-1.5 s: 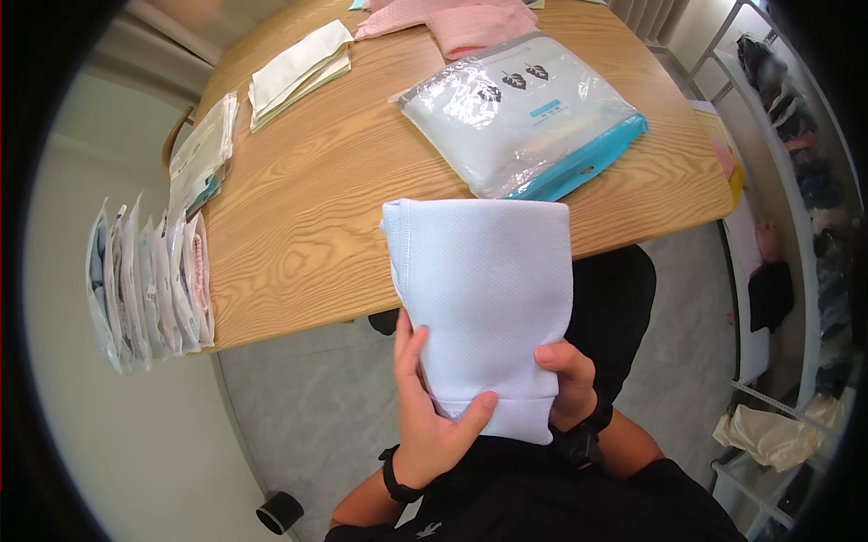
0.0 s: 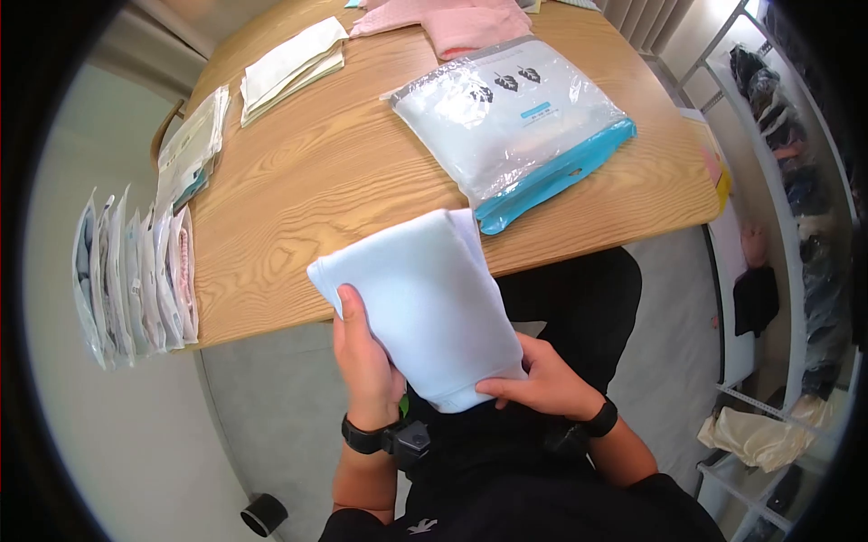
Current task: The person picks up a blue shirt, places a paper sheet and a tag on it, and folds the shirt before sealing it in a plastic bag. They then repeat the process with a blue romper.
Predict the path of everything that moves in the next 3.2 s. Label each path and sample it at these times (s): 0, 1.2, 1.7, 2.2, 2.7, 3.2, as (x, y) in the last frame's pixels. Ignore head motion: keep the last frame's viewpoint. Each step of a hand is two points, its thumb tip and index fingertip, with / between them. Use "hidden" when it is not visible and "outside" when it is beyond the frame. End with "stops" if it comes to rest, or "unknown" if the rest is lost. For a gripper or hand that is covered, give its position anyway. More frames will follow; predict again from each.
folded light blue romper: (423, 309) (493, 287) (619, 289) (631, 297) (537, 351) (570, 357)
clear plastic bag with blue zip and leaf print: (513, 125) (513, 125) (520, 110) (530, 115) (572, 183) (584, 245)
left hand: (338, 289)/(363, 267) (491, 374)/(469, 325) (535, 201)/(546, 186) (493, 151)/(517, 119) (513, 185)/(536, 164) (511, 318)/(563, 287)
right hand: (479, 394)/(468, 350) (525, 327)/(508, 302) (634, 322)/(624, 299) (640, 339)/(645, 303) (574, 361)/(569, 312) (611, 324)/(591, 288)

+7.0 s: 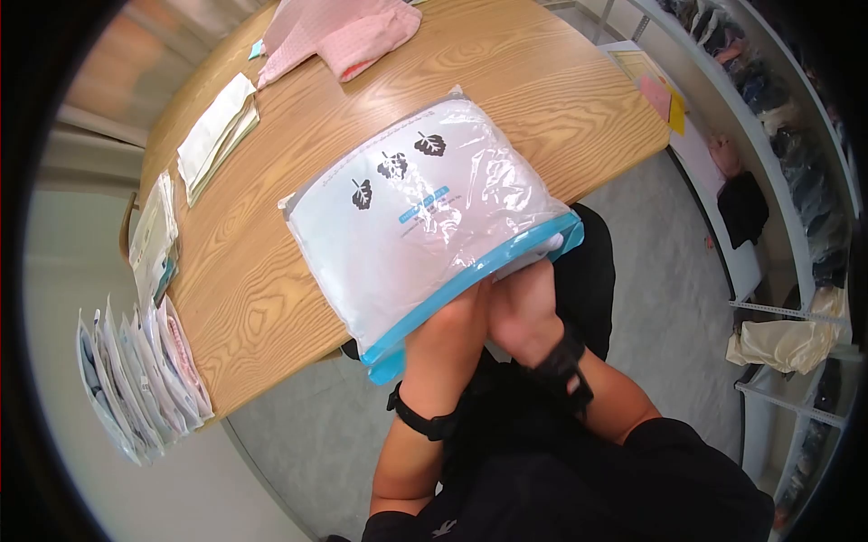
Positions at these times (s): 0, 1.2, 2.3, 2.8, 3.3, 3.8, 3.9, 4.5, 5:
folded light blue romper: (437, 244) (421, 209) (431, 226) (491, 179) (402, 167) (398, 159) (397, 157) (404, 177) (403, 190)
clear plastic bag with blue zip and leaf print: (427, 224) (417, 198) (421, 200) (448, 166) (368, 174) (351, 179) (347, 182) (357, 206) (373, 210)
left hand: (486, 276)/(482, 255) (341, 212)/(354, 191) (357, 188)/(344, 173) (394, 185)/(391, 164) (386, 243)/(390, 219) (372, 249)/(379, 212) (377, 249)/(381, 212) (377, 262)/(381, 233) (355, 297)/(339, 255)
right hand: (526, 232)/(474, 218) (514, 249)/(523, 247) (452, 136)/(459, 119) (388, 190)/(388, 174) (356, 236)/(354, 236) unknown

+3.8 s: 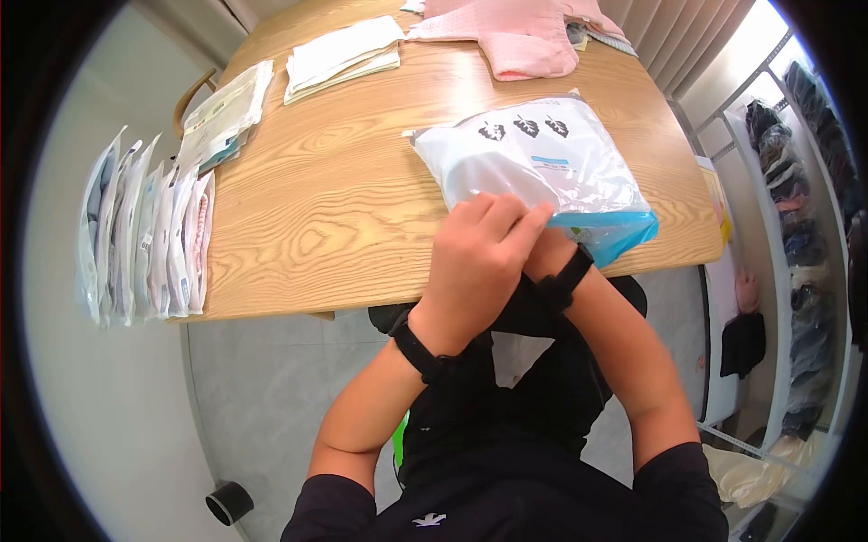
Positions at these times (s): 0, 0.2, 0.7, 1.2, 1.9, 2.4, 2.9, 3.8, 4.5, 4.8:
folded light blue romper: (537, 170) (535, 168) (534, 187) (534, 197) (541, 237) (528, 210) (522, 190) (521, 191) (521, 180) (521, 174)
clear plastic bag with blue zip and leaf print: (536, 165) (534, 165) (529, 188) (528, 199) (542, 212) (517, 191) (515, 191) (522, 188) (522, 180) (522, 178)
left hand: (516, 229)/(547, 203) (524, 231)/(553, 204) (515, 242)/(541, 220) (459, 264)/(480, 219) (471, 182)/(470, 171) (543, 262)/(536, 241) (585, 229)/(586, 231) (518, 215)/(518, 200) (524, 206)/(526, 195) (524, 206)/(526, 195)

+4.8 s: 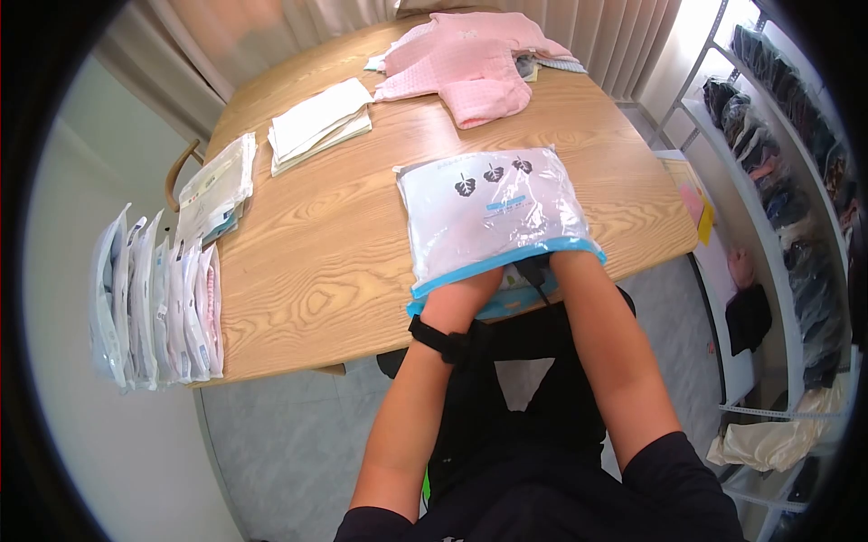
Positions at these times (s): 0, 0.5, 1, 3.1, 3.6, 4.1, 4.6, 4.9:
folded light blue romper: (494, 214) (497, 219) (490, 199) (488, 196) (491, 200) (494, 204) hidden hidden
clear plastic bag with blue zip and leaf print: (495, 217) (497, 218) (490, 203) (492, 199) (498, 204) (504, 210) (530, 245) (533, 255)
left hand: (500, 243)/(500, 232) (501, 242)/(497, 222) (507, 200)/(496, 187) unknown
right hand: (514, 204)/(525, 174) (510, 209)/(524, 182) (506, 194)/(518, 166) (503, 209)/(506, 182) (499, 254)/(499, 236) (573, 247)/(567, 222) (578, 291)/(572, 260) (586, 296)/(586, 268)

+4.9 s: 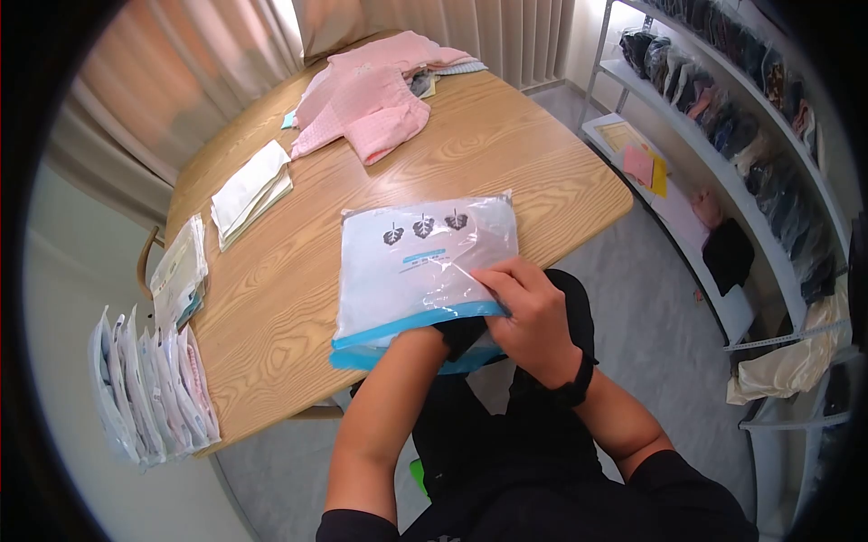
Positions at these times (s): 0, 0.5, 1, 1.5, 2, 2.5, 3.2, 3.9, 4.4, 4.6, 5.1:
folded light blue romper: hidden hidden hidden (429, 261) (429, 261) (429, 261) (447, 273) (431, 273) (432, 279) (444, 279) (431, 269)
clear plastic bag with blue zip and leaf print: (426, 274) (423, 290) (421, 272) (431, 259) (425, 258) (425, 258) (443, 277) (426, 274) (440, 268) (455, 263) (454, 256)
right hand: (490, 299)/(477, 273) (473, 329)/(482, 317) (474, 324)/(473, 317) (508, 301)/(482, 275) (413, 254)/(411, 215) (415, 242)/(411, 211) (447, 305)/(434, 280) (426, 271)/(410, 251) (463, 302)/(441, 275) (461, 271)/(445, 248) (415, 211)/(409, 207)

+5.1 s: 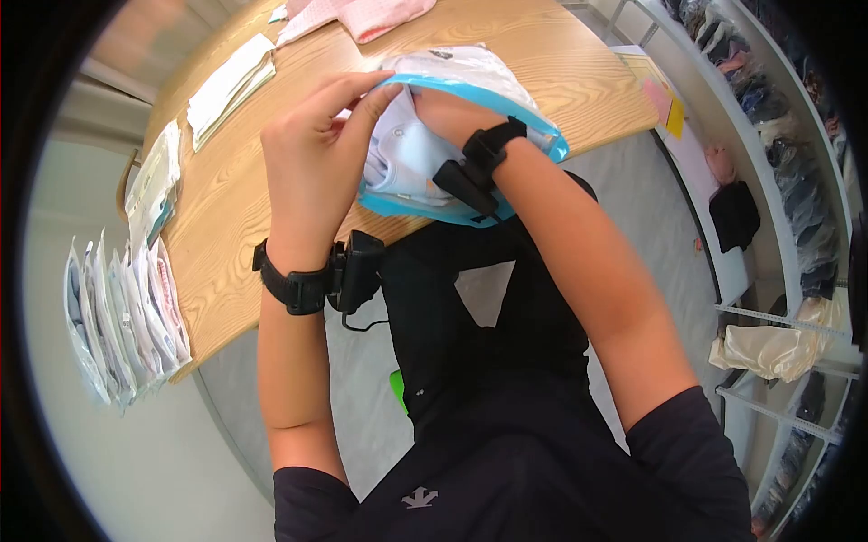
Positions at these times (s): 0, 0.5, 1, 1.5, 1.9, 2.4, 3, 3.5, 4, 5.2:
folded light blue romper: (427, 149) (438, 145) (411, 142) (398, 144) (391, 144) (402, 163) (402, 163) (406, 150) (411, 150) (387, 118)
clear plastic bag with blue zip and leaf print: (461, 115) (434, 123) (404, 140) (399, 146) (395, 147) (409, 166) (409, 166) (409, 150) (415, 154) (391, 123)
left hand: (389, 92)/(388, 73) (426, 145)/(423, 125) (387, 220)/(407, 166) (378, 237)/(407, 185) (383, 244)/(402, 192) (396, 223)/(373, 158) (383, 254)/(325, 196) (376, 251)/(345, 227) (382, 263)/(356, 224) (325, 217)/(319, 188)
right hand: (414, 80)/(407, 77) (399, 86)/(394, 77) (412, 93)/(400, 80) (387, 130)/(373, 112) (394, 143)/(375, 121) (373, 151)/(355, 105) (506, 122)/(512, 67) (525, 183)/(501, 148) (535, 186)/(504, 148) (486, 146)/(472, 101)

